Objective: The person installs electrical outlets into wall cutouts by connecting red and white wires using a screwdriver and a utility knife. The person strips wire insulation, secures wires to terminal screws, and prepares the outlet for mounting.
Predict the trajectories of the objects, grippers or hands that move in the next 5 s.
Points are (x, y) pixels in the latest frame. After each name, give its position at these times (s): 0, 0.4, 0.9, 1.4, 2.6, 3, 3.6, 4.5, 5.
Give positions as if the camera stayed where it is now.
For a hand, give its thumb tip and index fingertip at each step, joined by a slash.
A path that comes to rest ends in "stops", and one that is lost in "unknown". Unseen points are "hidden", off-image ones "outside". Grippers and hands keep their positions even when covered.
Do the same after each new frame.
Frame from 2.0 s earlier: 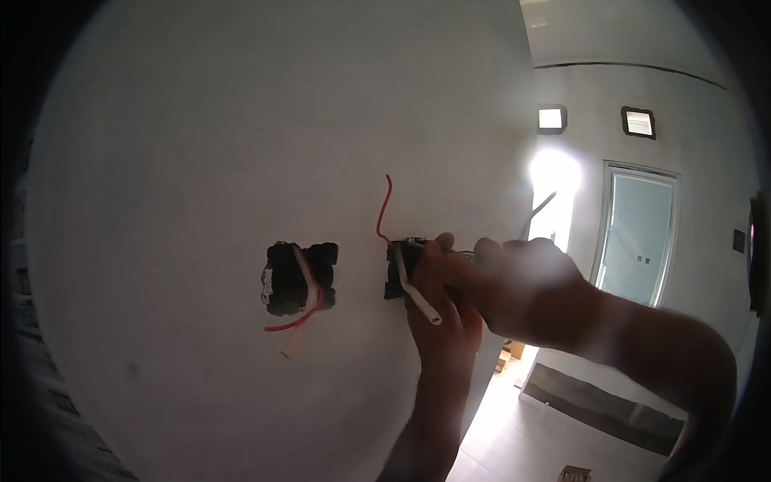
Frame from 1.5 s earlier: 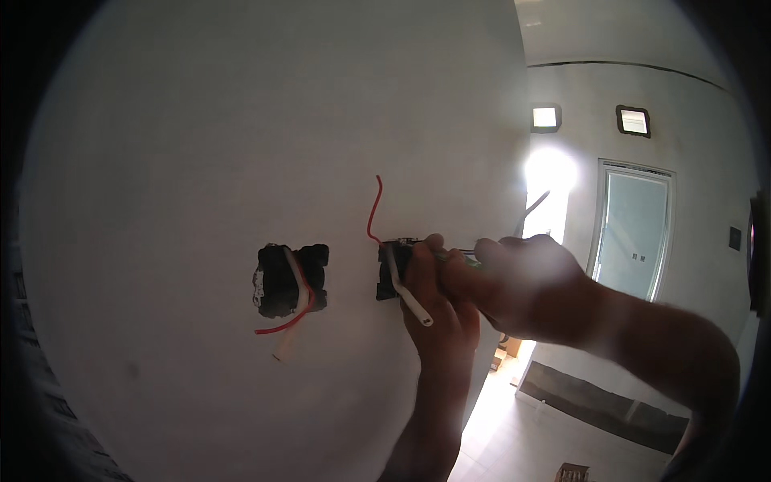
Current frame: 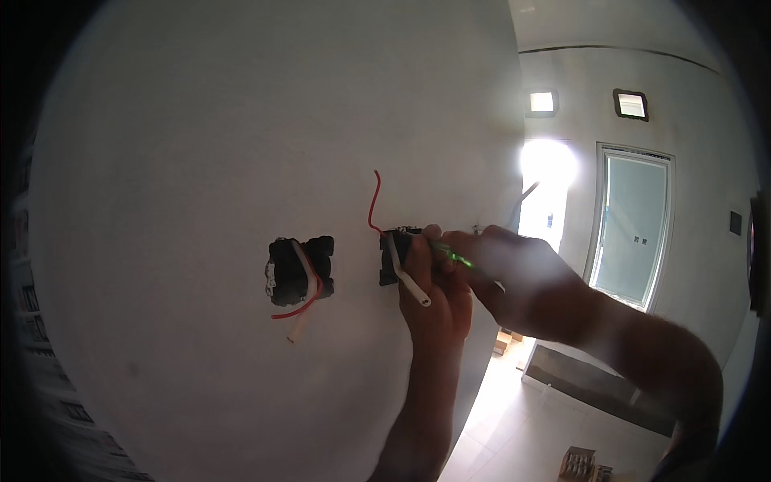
green-handled screwdriver: (452, 255) (449, 246) (444, 249) (464, 249) (462, 250) (463, 240) (452, 252) outside outside
left hand: (415, 238)/(437, 229) (428, 239)/(450, 231) (418, 236)/(436, 228) (426, 236)/(442, 227) (431, 241)/(444, 234) (432, 233)/(445, 226) (398, 231)/(416, 222) outside outside
right hand: (476, 273)/(466, 255) (477, 268)/(466, 237) (467, 276)/(463, 243) (483, 263)/(459, 234) (479, 267)/(472, 243) (476, 262)/(475, 238) (468, 271)/(463, 248) outside outside

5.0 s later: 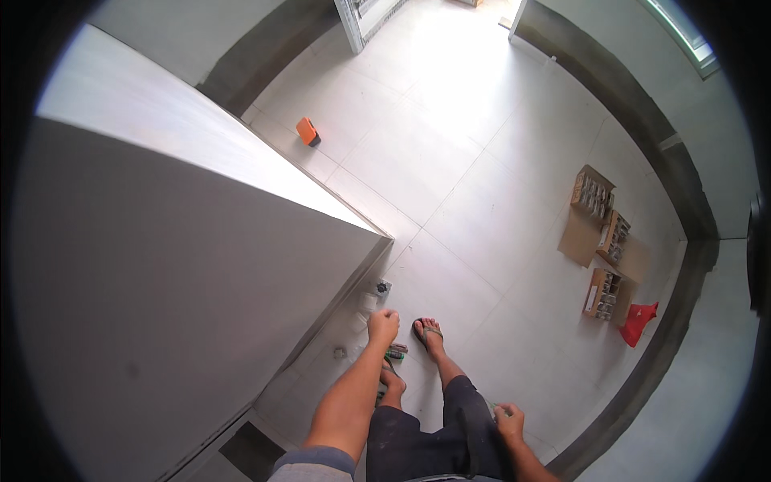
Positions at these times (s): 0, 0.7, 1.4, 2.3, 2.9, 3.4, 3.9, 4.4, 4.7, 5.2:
green-handled screwdriver: (495, 407) (500, 371) hidden hidden hidden hidden hidden hidden hidden hidden
left hand: (395, 313)/(397, 316) (359, 402)/(361, 408) unknown
right hand: (496, 407)/(497, 407) (501, 376)/(502, 377) unknown

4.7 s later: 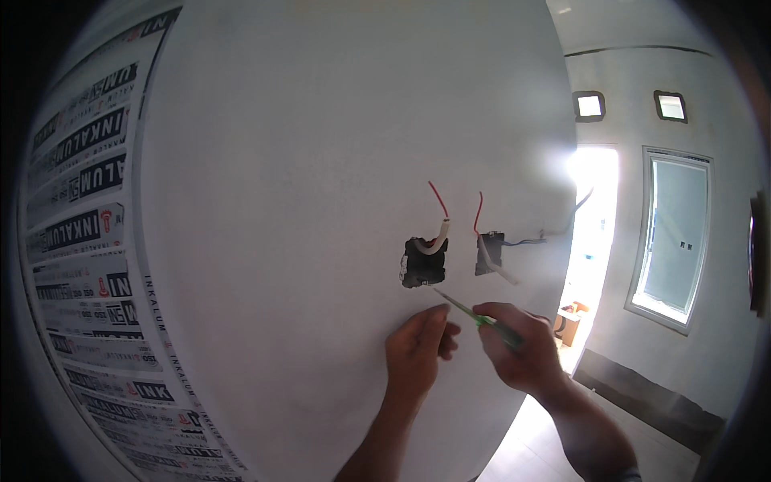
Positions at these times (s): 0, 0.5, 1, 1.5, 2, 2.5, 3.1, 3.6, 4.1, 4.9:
green-handled screwdriver: (479, 318) (468, 302) (455, 284) (512, 286) (639, 327) (627, 325) (515, 239) (518, 255) (511, 271) (597, 354)
left hand: (438, 314)/(449, 313) (451, 332)/(449, 326) (390, 329)/(381, 311) (431, 317)/(412, 284) (426, 282)/(417, 272) (447, 297)/(422, 295) (453, 352)/(444, 340) (435, 373)/(426, 358) (466, 323)/(460, 288) (483, 286)/(472, 269)
right hand: (490, 333)/(485, 315) (462, 295)/(453, 286) (461, 281)/(456, 276) (529, 298)/(512, 282) (643, 337)/(639, 323) (628, 333)/(622, 323) (517, 251)/(509, 254) (506, 266)/(498, 261) (522, 271)/(514, 266) (600, 355)/(595, 350)

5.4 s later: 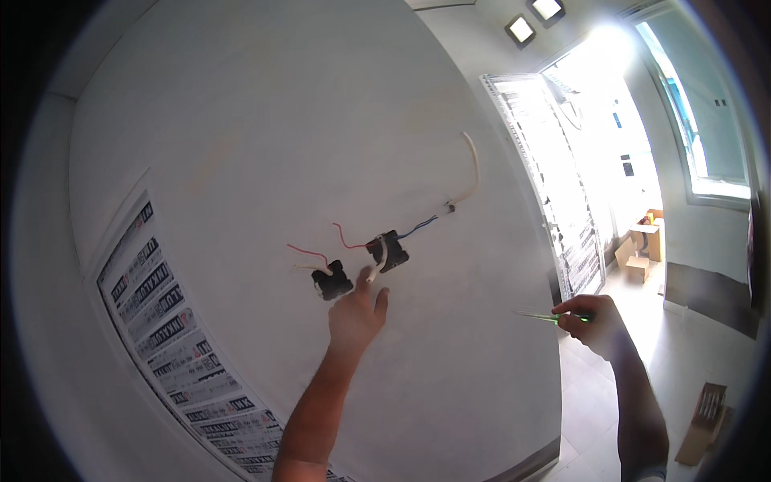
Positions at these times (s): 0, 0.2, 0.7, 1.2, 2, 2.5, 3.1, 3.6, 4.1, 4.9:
green-handled screwdriver: (559, 317) (550, 324) (489, 346) (372, 309) (364, 307) (361, 312) (362, 311) (364, 304) stops
left hand: (384, 289)/(364, 273) (362, 297)/(340, 286) (346, 304)/(332, 301) (359, 301)/(371, 301) (358, 296)/(371, 296) (358, 298)/(370, 295) (360, 300)/(369, 294) (364, 298)/(379, 291) (357, 298)/(369, 291) (359, 295)/(372, 287)
right hand: (562, 322)/(557, 314) (558, 328)/(552, 321) (494, 350)/(489, 339) (374, 313)/(372, 301) (364, 314)/(366, 303) (359, 317)/(366, 308) (361, 319)/(364, 308) (370, 325)/(368, 310) (362, 309)/(372, 304) (375, 314)/(369, 303)

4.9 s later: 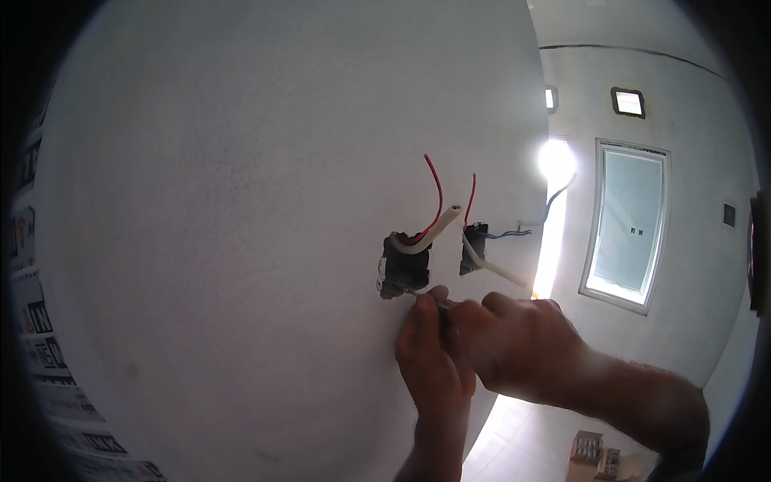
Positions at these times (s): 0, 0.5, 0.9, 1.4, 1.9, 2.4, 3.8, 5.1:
green-handled screwdriver: (448, 310) (454, 312) (449, 309) (450, 314) (454, 313) (469, 314) (467, 314) (454, 311)
left hand: (420, 299)/(439, 291) (420, 303)/(446, 295) (428, 302)/(449, 296) (430, 307)/(453, 302) (427, 305)/(453, 299) (428, 301)/(454, 293) (401, 295)/(424, 282) (416, 288)/(442, 283)
right hand: (475, 335)/(464, 317) (466, 337)/(464, 324) (466, 337)/(464, 322) (467, 358)/(461, 320) (468, 346)/(475, 321) (478, 341)/(471, 309) (463, 331)/(466, 307) (475, 330)/(471, 289)

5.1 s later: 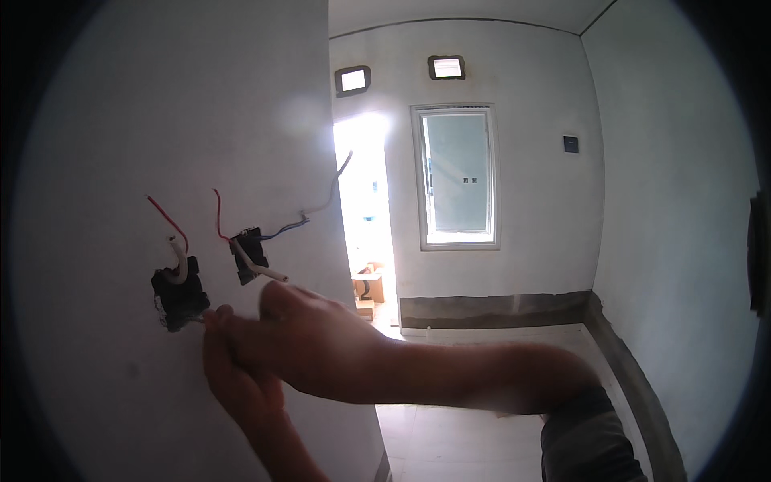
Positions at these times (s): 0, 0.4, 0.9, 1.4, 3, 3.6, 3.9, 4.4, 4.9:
green-handled screwdriver: (227, 328) (234, 323) (240, 330) (250, 329) outside outside (388, 394) (370, 354) (256, 275)
red wire and white cable bunch: (181, 248) (181, 248) (181, 248) (181, 248) (181, 248) (181, 248) (181, 248) (194, 252) (215, 306)
left hand: (202, 314)/(225, 301) (222, 324)/(232, 303) (212, 328)/(221, 303) (197, 331)/(189, 317) outside outside (311, 473)/(302, 470) (205, 281)/(188, 234) (185, 293)/(197, 280)
right hand: (253, 339)/(235, 301) (263, 349)/(253, 315) (263, 346)/(252, 329) (274, 349)/(269, 352) outside outside (396, 397)/(392, 398) (384, 358)/(370, 347) (266, 279)/(250, 267)

